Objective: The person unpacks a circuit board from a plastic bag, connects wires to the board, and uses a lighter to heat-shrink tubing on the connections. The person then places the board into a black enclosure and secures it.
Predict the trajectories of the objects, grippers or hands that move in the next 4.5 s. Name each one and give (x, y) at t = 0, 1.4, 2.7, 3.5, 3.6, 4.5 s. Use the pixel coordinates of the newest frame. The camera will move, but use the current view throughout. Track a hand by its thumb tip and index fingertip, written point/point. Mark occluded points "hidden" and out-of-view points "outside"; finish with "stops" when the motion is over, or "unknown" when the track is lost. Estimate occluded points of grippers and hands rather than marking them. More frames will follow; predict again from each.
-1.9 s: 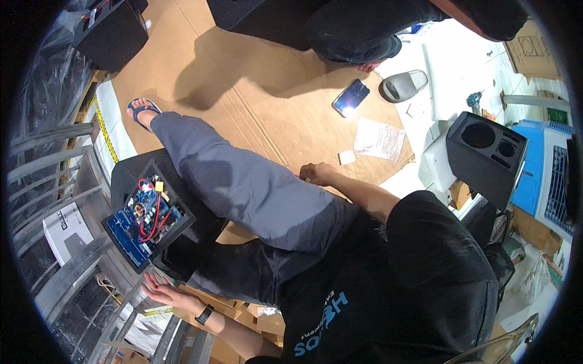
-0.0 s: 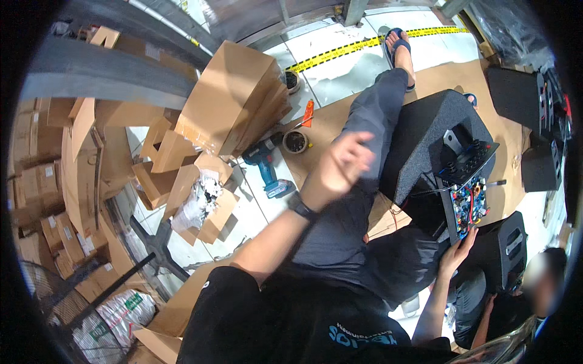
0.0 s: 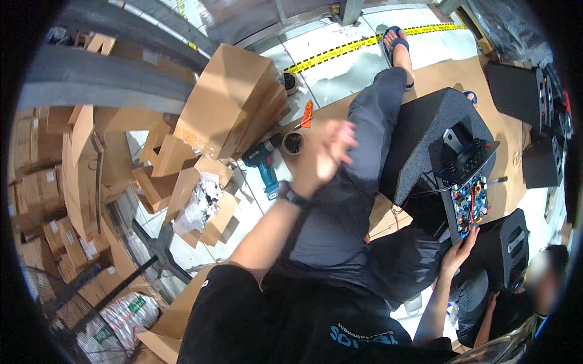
amplifier circuit board on black panel: (467, 191) (445, 232) (448, 220) (451, 219) (444, 216) (460, 170)
orange glue tube: (307, 115) (319, 157) (458, 248) (452, 242) (450, 243) (479, 216)
left hand: (347, 138)/(348, 130) (327, 170)/(313, 125) (389, 226)/(457, 163) (386, 236)/(444, 183) (380, 234)/(436, 172) (421, 148)/(426, 123)
right hand: (464, 238)/(475, 226) (405, 274)/(420, 261) (456, 248)/(452, 241) (451, 242)/(447, 234) (448, 242)/(444, 235) (475, 218)/(469, 207)

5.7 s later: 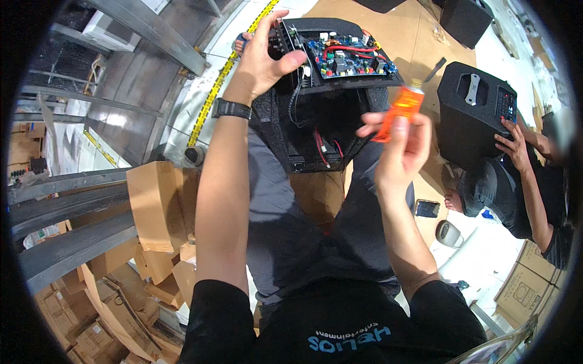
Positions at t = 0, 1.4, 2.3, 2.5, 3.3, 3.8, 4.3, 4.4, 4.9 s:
orange glue tube: (400, 111) (329, 101) (327, 99) (328, 100) stops
left hand: (307, 59)/(285, 14) (306, 55)/(275, 10) stops
right hand: (400, 120)/(395, 111) (322, 105)/(326, 97) (320, 103)/(326, 86) (320, 103)/(326, 86) (329, 109)/(329, 93) stops

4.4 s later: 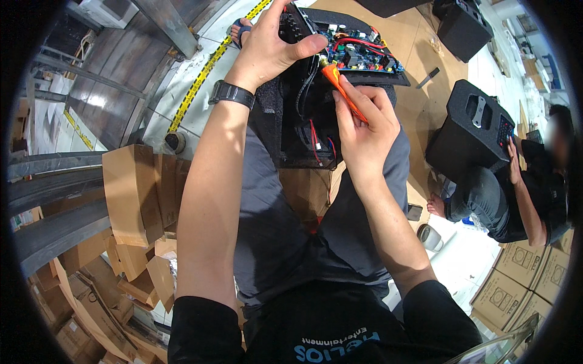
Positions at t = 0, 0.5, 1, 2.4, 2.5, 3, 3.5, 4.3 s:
orange glue tube: (343, 90) (342, 91) (355, 98) (344, 91) (345, 92) (343, 90) (348, 93) (394, 107)
right hand: (337, 97)/(341, 78) (338, 98)/(341, 79) (346, 101)/(358, 94) (342, 97)/(346, 89) (342, 98)/(348, 90) (341, 97)/(347, 87) (343, 96)/(351, 89) (391, 117)/(400, 105)

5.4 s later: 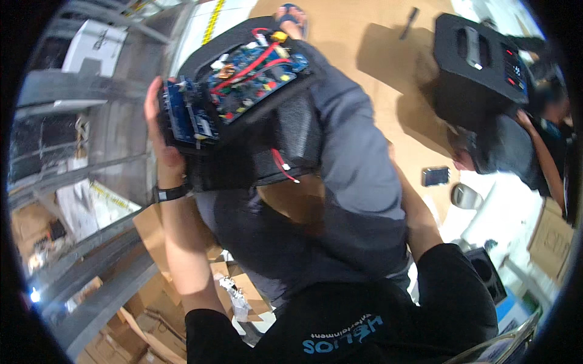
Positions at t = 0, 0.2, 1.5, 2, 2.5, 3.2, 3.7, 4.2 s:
amplifier circuit board on black panel: (235, 91) (234, 87) (251, 206) (246, 265) (239, 252) (238, 251) (238, 231) (237, 222)
left hand: (165, 150)/(153, 79) (168, 158)/(159, 80) (170, 268)/(170, 187) (179, 253)/(194, 218) (187, 241)/(205, 209) (195, 255)/(188, 206) (205, 247)/(190, 203) (216, 252)/(185, 206)
right hand: (368, 140)/(370, 139) (365, 141)/(367, 140) (378, 247)/(378, 162) (306, 312)/(292, 310) (289, 281)/(273, 291) (282, 271)/(266, 247) (267, 266)/(261, 212) (273, 241)/(268, 210)

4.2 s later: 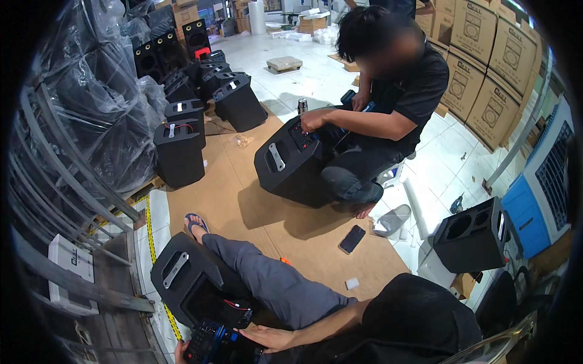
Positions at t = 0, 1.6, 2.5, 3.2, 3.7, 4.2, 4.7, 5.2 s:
amplifier circuit board on black panel: (221, 347) (223, 340) (265, 339) (283, 335) (270, 325) (282, 327) (286, 327) (291, 329)
black speaker enclosure with silver handle: (196, 282) (201, 287) (213, 291) (217, 298) (206, 292) (212, 295) (221, 299) (221, 303)
left hand: (213, 363)/(180, 340) (221, 356)/(194, 333) (273, 348)/(248, 334) (289, 349)/(266, 334) (276, 338)/(256, 325) (287, 341)/(265, 325) (292, 343)/(268, 328) (297, 342)/(275, 325)
right hand: (266, 359)/(239, 334) (209, 283)/(201, 280) (236, 290)/(224, 277) (266, 290)/(252, 274) (242, 275)/(231, 261) (250, 279)/(238, 264) (266, 288)/(254, 270) (263, 295)/(248, 275)

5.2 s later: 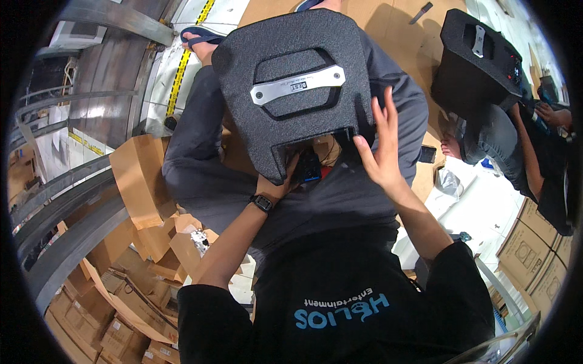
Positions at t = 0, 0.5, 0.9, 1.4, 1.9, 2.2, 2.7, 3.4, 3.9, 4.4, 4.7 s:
amplifier circuit board on black panel: (307, 169) (311, 166) (304, 159) (298, 151) (288, 149) (279, 142) (256, 142) (259, 153) (257, 132) (258, 133) (263, 135)
black speaker enclosure with silver handle: (293, 96) (296, 94) (282, 51) (271, 38) (262, 39) (262, 37) (264, 23) stops
red and black wire with white connector: (314, 113) (314, 113) (314, 113) (314, 113) (314, 113) (314, 113) (314, 113) (283, 74) (285, 76) stops
left hand: (297, 185)/(298, 151) (301, 183)/(301, 149) (296, 176)/(293, 143) (290, 169)/(285, 138) (278, 169)/(270, 130) (265, 167)/(256, 122) (235, 174)/(210, 124) (236, 188)/(217, 146) (223, 169)/(209, 119) (217, 146)/(203, 108) (222, 91)/(209, 73)
right hand: (354, 134)/(368, 97) (285, 104)/(270, 76) (259, 37)/(249, 19) (238, 2)/outside outside outside outside (286, 96)/(294, 87) (289, 92)/(285, 94) (289, 92)/(282, 96) (290, 94)/(281, 98)

